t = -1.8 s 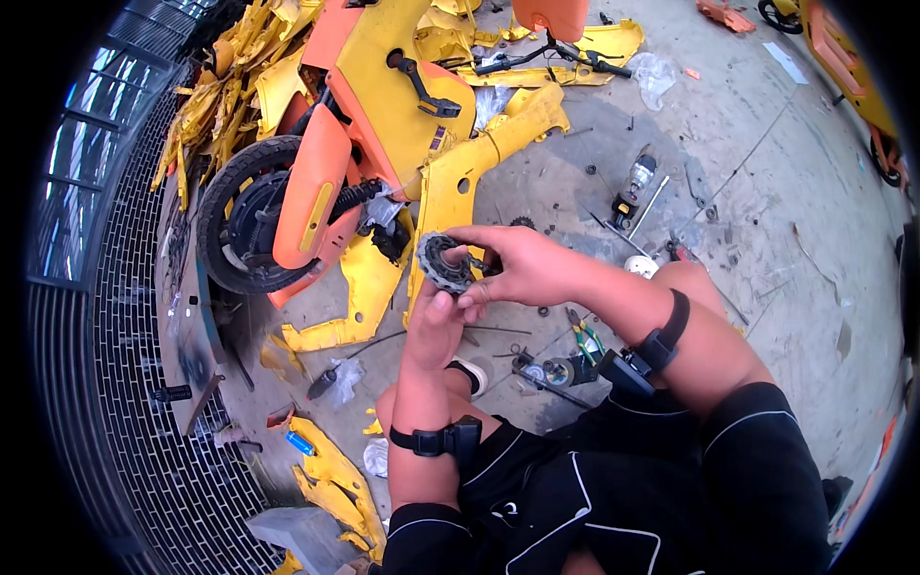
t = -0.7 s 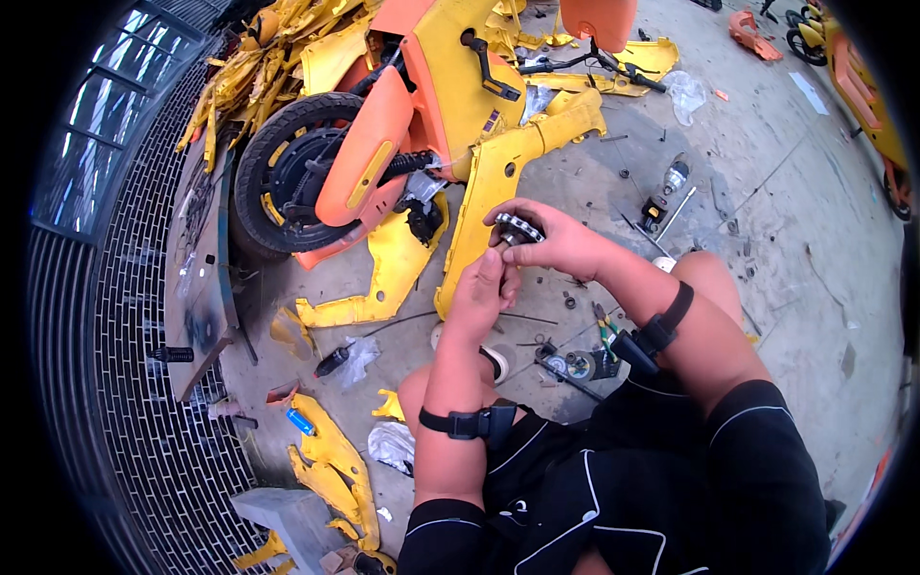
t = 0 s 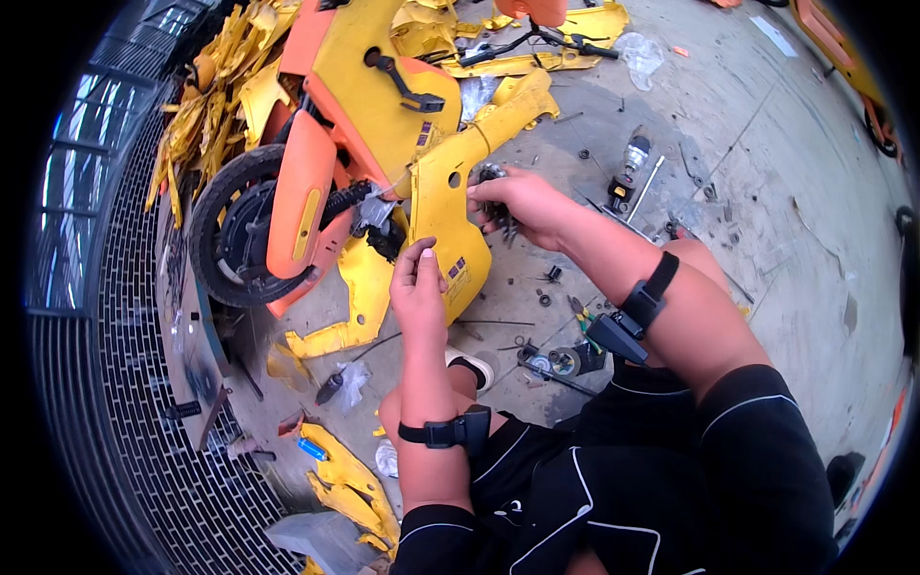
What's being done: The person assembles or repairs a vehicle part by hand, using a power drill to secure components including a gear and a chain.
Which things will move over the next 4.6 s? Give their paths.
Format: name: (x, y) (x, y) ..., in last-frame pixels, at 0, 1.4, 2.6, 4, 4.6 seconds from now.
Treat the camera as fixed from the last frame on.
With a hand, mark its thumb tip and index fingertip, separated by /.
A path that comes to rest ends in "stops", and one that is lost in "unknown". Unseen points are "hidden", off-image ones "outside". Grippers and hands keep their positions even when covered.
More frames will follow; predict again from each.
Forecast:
black toothed sprocket: (493, 201) (460, 293) (491, 229) (574, 350) (538, 359)
silver chain loop: (492, 175) (475, 294) hidden (578, 374) (545, 375)
left hand: (427, 252)/(432, 242) (466, 293)/(445, 267) (492, 253)/(491, 223) (555, 379)/(552, 336) (562, 389)/(556, 361)
right hand: (470, 186)/(468, 189) (453, 235)/(435, 265) (487, 191)/(478, 208) (569, 335)/(542, 324) (509, 344)/(531, 341)

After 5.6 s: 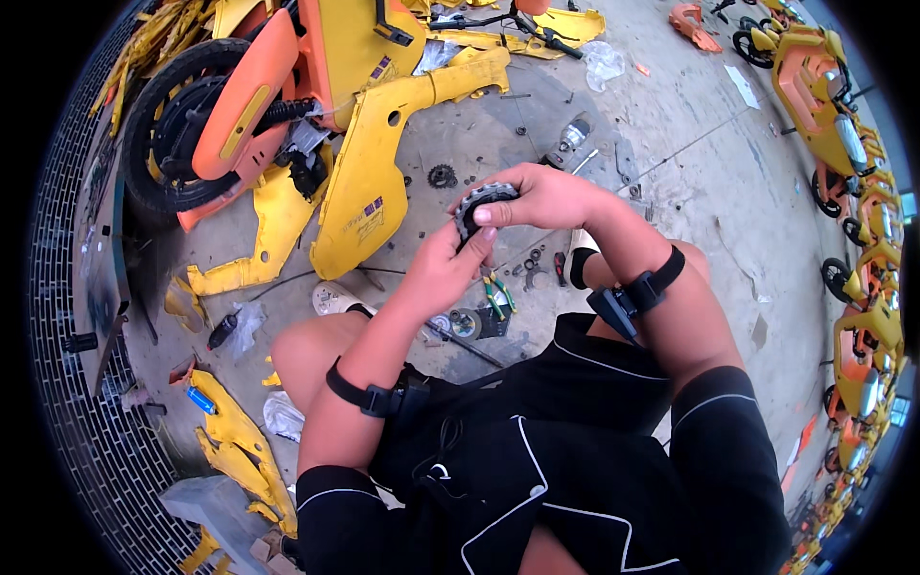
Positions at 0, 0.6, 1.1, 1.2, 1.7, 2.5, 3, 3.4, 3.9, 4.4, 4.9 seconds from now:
black toothed sprocket: (484, 210) (476, 257) (460, 267) (474, 266) (498, 250) (499, 270) (468, 274) (479, 284) (425, 280) (453, 269) (407, 223)
silver chain loop: (486, 193) (481, 251) (464, 262) (478, 261) (502, 247) (503, 269) (473, 272) (484, 282) (429, 277) (455, 264) (387, 224)
red cordless drill: hidden (560, 273) (468, 281) stops
green and yellow pliers: (497, 295) (497, 295) (497, 295) (492, 292) (495, 292) (499, 293) (487, 292) (476, 301) (469, 301) (481, 324) (481, 324)
left hand: (488, 230)/(487, 245) (477, 274)/(458, 268) (456, 288)/(436, 283) (471, 286)/(448, 281) (492, 264)/(469, 261) (490, 283)/(473, 274) (465, 291)/(449, 280) (474, 301)/(458, 287) (423, 298)/(409, 289) (451, 284)/(430, 277) (403, 239)/(413, 249)
right hand: (476, 217)/(462, 208) (579, 286)/(586, 275) (482, 325)/(485, 312) (498, 320)/(504, 310) (454, 300)/(457, 289) (514, 328)/(520, 324) (487, 336)/(489, 325) (488, 343)/(490, 333) (483, 345)/(485, 333) (473, 286)/(476, 266) (417, 202)/(420, 205)

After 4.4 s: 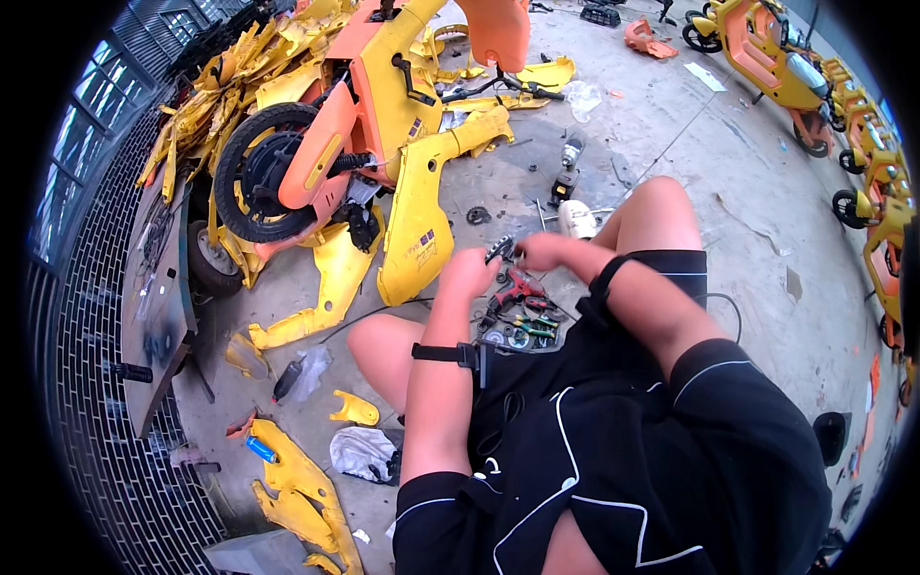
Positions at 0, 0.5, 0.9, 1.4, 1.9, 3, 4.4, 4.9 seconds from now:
black toothed sprocket: (499, 250) (460, 204) (489, 193) (498, 181) (488, 160) (505, 241) (457, 211) (449, 175)
silver chain loop: (500, 246) (446, 207) (473, 194) (505, 196) (487, 149) (510, 255) (468, 225) (454, 184)
left hand: (499, 259)/(483, 263) (459, 216)/(467, 228) (501, 209)/(497, 208) (525, 203)/(514, 200) (503, 182)/(493, 189) (507, 262)/(490, 269) (477, 220)/(478, 222) (482, 172)/(492, 172)
right hand: (518, 270)/(517, 259) (466, 181)/(467, 194) (488, 164)/(484, 183) (493, 149)/(500, 168) (476, 139)/(481, 146) (523, 253)/(521, 249) (493, 251)/(492, 233) (480, 212)/(474, 202)

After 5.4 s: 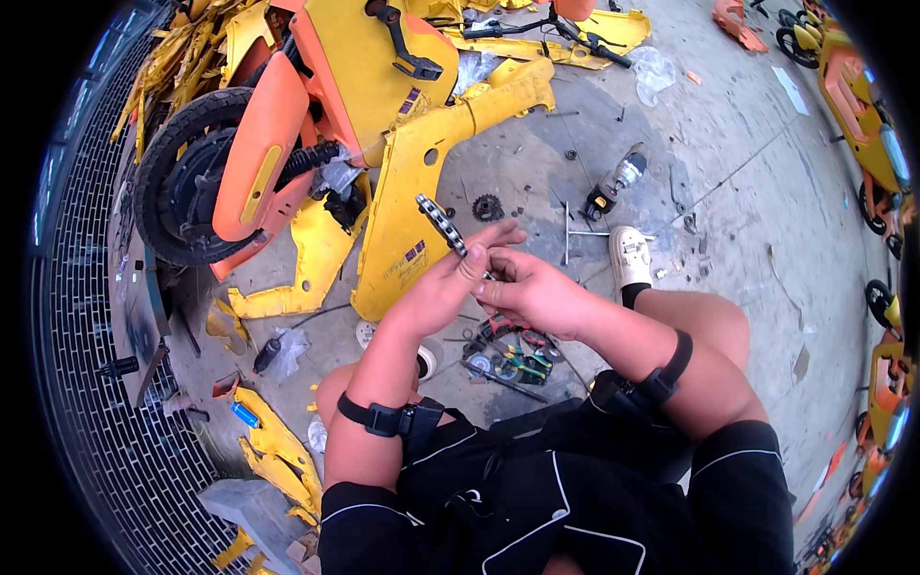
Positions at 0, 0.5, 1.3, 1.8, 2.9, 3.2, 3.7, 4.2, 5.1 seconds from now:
black toothed sprocket: (441, 226) (431, 241) (417, 247) hidden (414, 279) (407, 275) (378, 258) (412, 242) (435, 234)
silver chain loop: (453, 239) (446, 250) (435, 258) hidden (420, 279) (417, 281) (405, 289) (442, 270) (457, 254)
left hand: (479, 243)/(512, 226) (439, 258)/(495, 240) (419, 237)/(428, 220) (447, 247)/(388, 220) (467, 283)/(462, 265) (383, 245)/(348, 221) (330, 292)/(369, 198) (375, 287)/(410, 181) (413, 234)/(427, 219)
right hand: (472, 283)/(466, 281) (471, 255)/(464, 282) (447, 278)/(450, 280) (469, 269)/(467, 280) (428, 278)/(434, 288) (444, 265)/(453, 260) (429, 303)/(430, 273) (454, 292)/(462, 262) (475, 266)/(490, 253)

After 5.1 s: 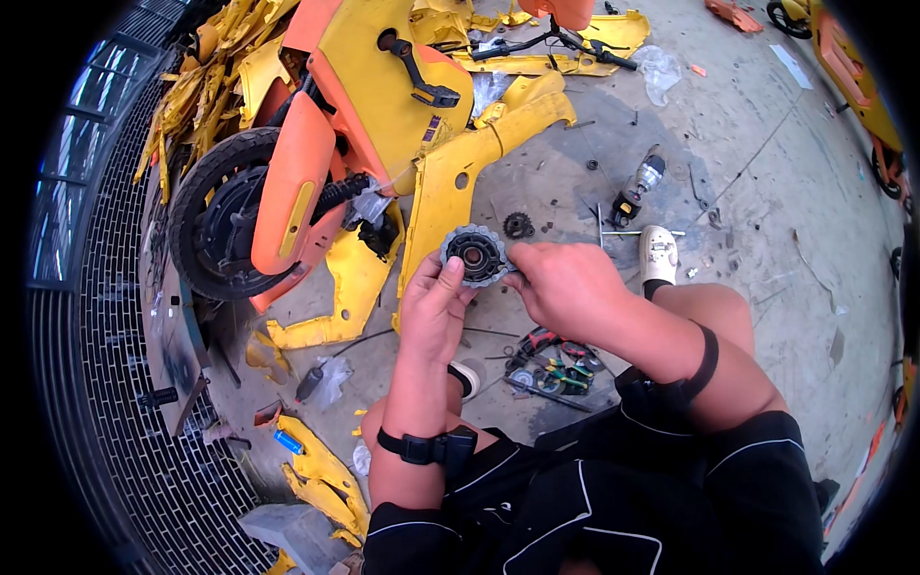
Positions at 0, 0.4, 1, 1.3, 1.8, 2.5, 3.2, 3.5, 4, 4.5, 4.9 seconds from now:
black toothed sprocket: (473, 256) (465, 260) (478, 246) (477, 245) (471, 254) (444, 253) (433, 258) (431, 260) (434, 259) (425, 256) (408, 265)
silver chain loop: (496, 273) (488, 277) (478, 257) (479, 222) (472, 226) (479, 259) (469, 263) (468, 263) (475, 266) (473, 266) (455, 266)
left hand: (452, 258)/(464, 242) (444, 261)/(456, 248) (435, 258)/(463, 243) (444, 262)/(441, 245) (457, 266)/(462, 252) (418, 255)/(434, 241) (414, 257)/(428, 252) (425, 256)/(431, 248) (432, 252)/(435, 243) (417, 248)/(422, 241) (399, 257)/(408, 251)
right hand: (514, 283)/(526, 270) (505, 284)/(519, 272) (504, 277)/(502, 237) (481, 269)/(490, 279) (484, 264)/(486, 278) (495, 254)/(494, 261) (489, 239)/(488, 244) (488, 237)/(485, 240) (494, 243)/(488, 248) (507, 261)/(507, 252) (511, 203)/(497, 222)

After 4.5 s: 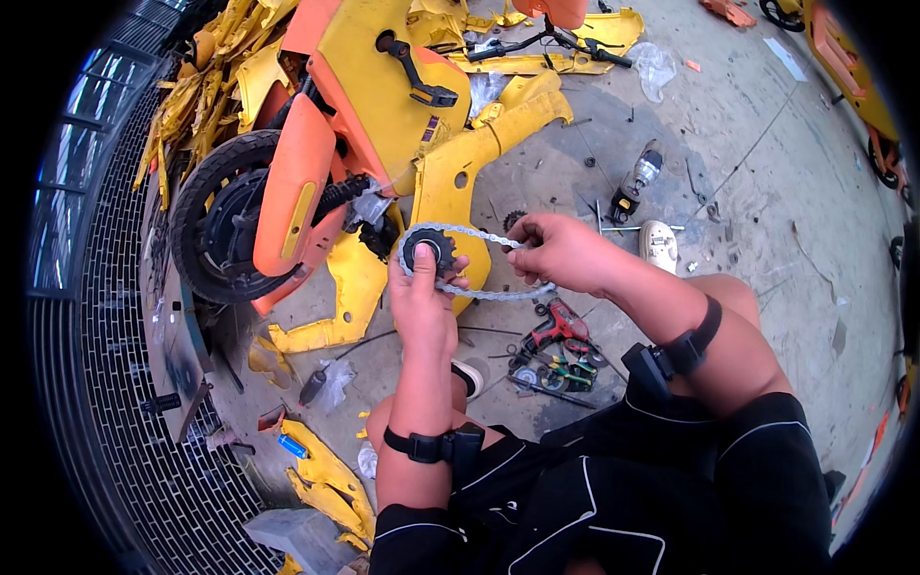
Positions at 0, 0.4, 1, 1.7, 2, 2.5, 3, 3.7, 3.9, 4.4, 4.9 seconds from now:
black toothed sprocket: (427, 253) (410, 263) (420, 258) (465, 275) (454, 268) (440, 257) (437, 254) (453, 247) (443, 244) (512, 286) (478, 279)
silver chain loop: (474, 262) (457, 262) (464, 253) (502, 254) (498, 241) (497, 250) (492, 242) (504, 216) (500, 220) (526, 279) (504, 267)
left hand: (419, 245)/(423, 238) (401, 255)/(409, 249) (409, 251)/(421, 245) (471, 270)/(467, 262) (454, 263)/(452, 251) (434, 253)/(434, 246) (432, 248)/(430, 240) (447, 242)/(439, 225) (438, 242)/(427, 224) (512, 290)/(506, 262) (486, 286)/(462, 259)
right hand: (509, 255)/(508, 248) (511, 198)/(498, 217) (519, 182)/(496, 194) (532, 172)/(513, 176) (536, 171)/(513, 172) (527, 198)/(516, 208) (533, 205)/(526, 201) (569, 158)/(562, 160) (564, 174)/(558, 170) (542, 281)/(533, 255) (534, 281)/(536, 267)

